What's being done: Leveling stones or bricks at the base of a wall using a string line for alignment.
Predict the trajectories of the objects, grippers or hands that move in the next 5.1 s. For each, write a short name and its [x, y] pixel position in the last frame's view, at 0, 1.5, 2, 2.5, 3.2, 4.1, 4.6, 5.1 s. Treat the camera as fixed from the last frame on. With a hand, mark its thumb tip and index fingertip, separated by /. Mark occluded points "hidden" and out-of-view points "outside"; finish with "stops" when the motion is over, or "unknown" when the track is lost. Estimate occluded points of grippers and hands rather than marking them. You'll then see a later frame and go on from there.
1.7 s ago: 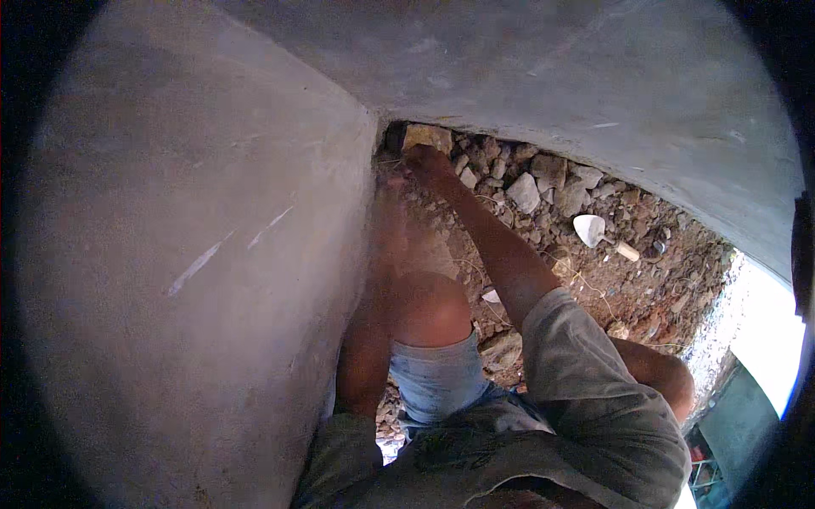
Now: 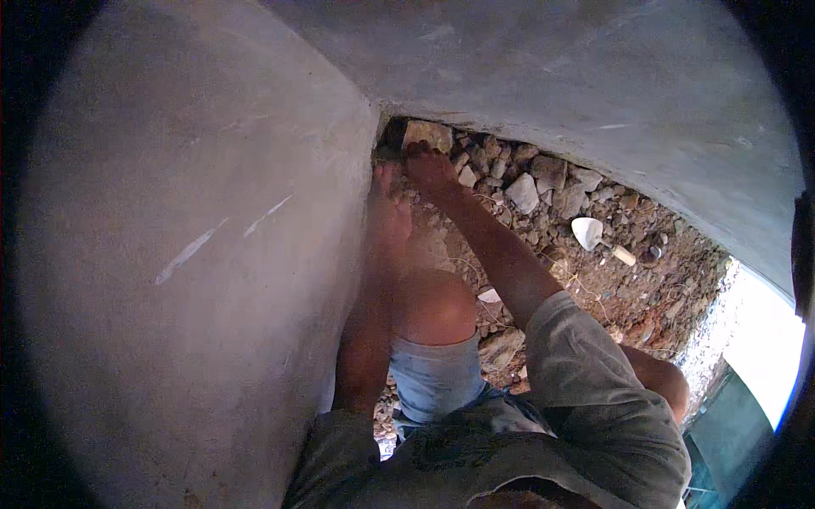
thin white string line: [400, 160] [414, 172] [431, 187] [413, 166] [411, 181] [416, 188] [382, 189] [394, 172]
left hand: [395, 181]/[381, 161] [396, 176]/[382, 167] [410, 158]/[412, 156] [425, 188]/[407, 181] [415, 177]/[423, 176] [418, 195]/[420, 188] [368, 216]/[387, 212] [390, 208]/[401, 205]
right hand: [411, 169]/[414, 161] [402, 143]/[402, 137] [421, 170]/[413, 158] [416, 153]/[413, 142] [431, 183]/[408, 176] [427, 179]/[422, 183] [422, 165]/[403, 161] [424, 169]/[427, 152]

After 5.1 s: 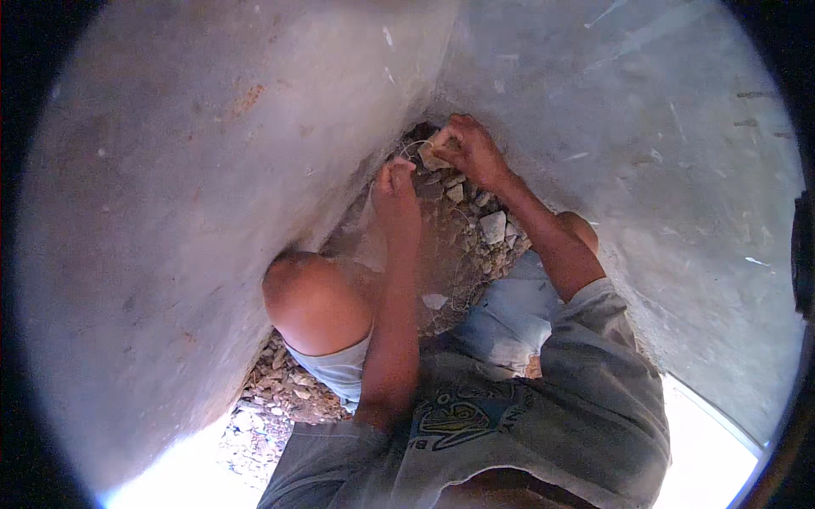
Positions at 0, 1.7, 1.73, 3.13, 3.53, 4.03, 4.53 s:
thin white string line: [416, 143] [445, 165] [444, 164] [410, 165] [403, 175] [411, 161] hidden
left hand: [403, 162]/[410, 167] [439, 193]/[442, 193] [436, 189]/[438, 190] [386, 180]/[394, 181] [388, 180]/[397, 183] [381, 181]/[388, 183] [410, 190]/[406, 187]
right hand: [436, 153]/[444, 143] [441, 139]/[433, 140] [441, 139]/[434, 136] [433, 160]/[442, 154] [424, 168]/[431, 166] [441, 144]/[443, 139] [454, 157]/[454, 151]

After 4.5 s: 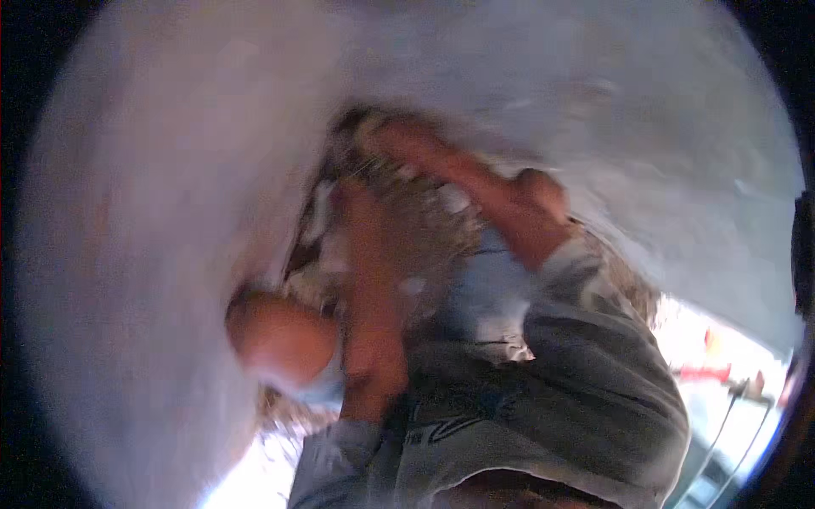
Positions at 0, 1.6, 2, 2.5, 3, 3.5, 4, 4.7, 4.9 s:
thin white string line: hidden [373, 167] [357, 160] [359, 167] [355, 161] [345, 193] [360, 189] [356, 171] [364, 157]
left hand: [358, 183]/[355, 181] [346, 149]/[340, 149] [340, 158]/[338, 152] [343, 170]/[345, 165] [351, 156]/[350, 157] [339, 163]/[332, 159] [344, 154]/[338, 156] [351, 146]/[357, 151] [353, 147]/[355, 152]
right hand: [390, 139]/[389, 133] [413, 165]/[404, 159] [371, 148]/[369, 147] [363, 167]/[374, 169] [367, 167]/[366, 161] [362, 204]/[356, 196] [373, 228]/[371, 216] [364, 145]/[362, 137] [365, 139]/[361, 128]

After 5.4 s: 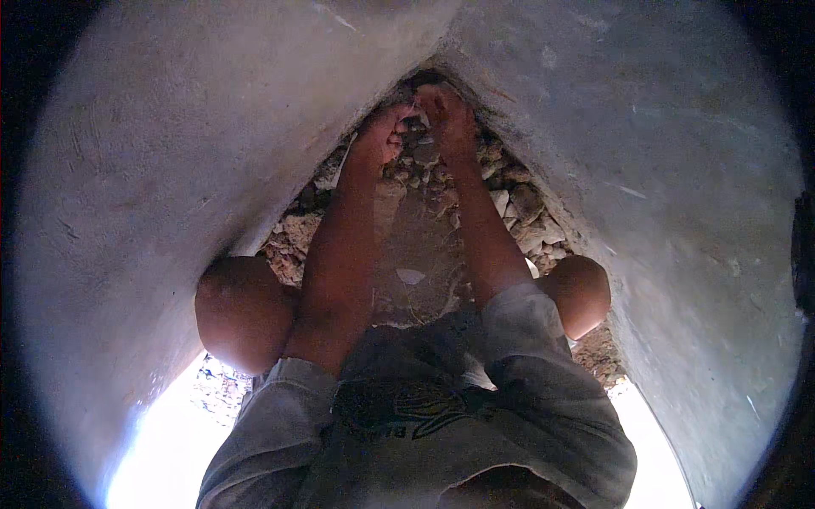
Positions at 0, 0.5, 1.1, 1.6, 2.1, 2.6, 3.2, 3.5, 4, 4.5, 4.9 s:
thin white string line: [414, 112] [409, 117] [392, 102] [415, 104] [397, 110] [418, 99] [411, 93] [409, 93] [403, 98] [401, 90] [410, 90]
left hand: [410, 108]/[411, 112] [409, 114]/[411, 113] [386, 111]/[387, 112] [399, 109]/[400, 104] [374, 117]/[388, 114] [389, 101]/[389, 99] [394, 113]/[395, 110] [404, 116]/[404, 115] [380, 104]/[387, 102] [396, 112]/[388, 107] [403, 113]/[400, 110]
right hand: [423, 99]/[425, 92] [407, 96]/[404, 86] [406, 98]/[411, 86] [417, 105]/[420, 98] [413, 100]/[413, 95] [415, 101]/[418, 99] [436, 97]/[432, 94] [426, 103]/[426, 103] [411, 112]/[410, 105] [426, 91]/[419, 99] [432, 88]/[425, 99]

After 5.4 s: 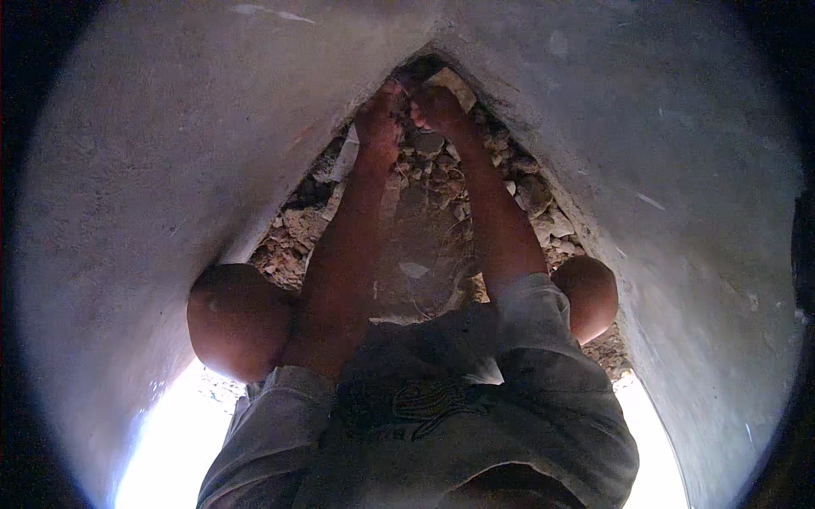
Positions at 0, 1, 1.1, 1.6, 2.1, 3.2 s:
thin white string line: [406, 90] [411, 94] [397, 89] [388, 93] [380, 98] [389, 91]
left hand: [380, 94]/[387, 92] [386, 101]/[393, 95] [378, 105]/[389, 102] [363, 100]/[372, 94] [348, 109]/[355, 102] [353, 105]/[363, 100]
right hand: [406, 104]/[405, 104] [403, 98]/[399, 103] [419, 94]/[412, 95] [404, 105]/[402, 91] [399, 106]/[399, 100] [429, 86]/[427, 74]

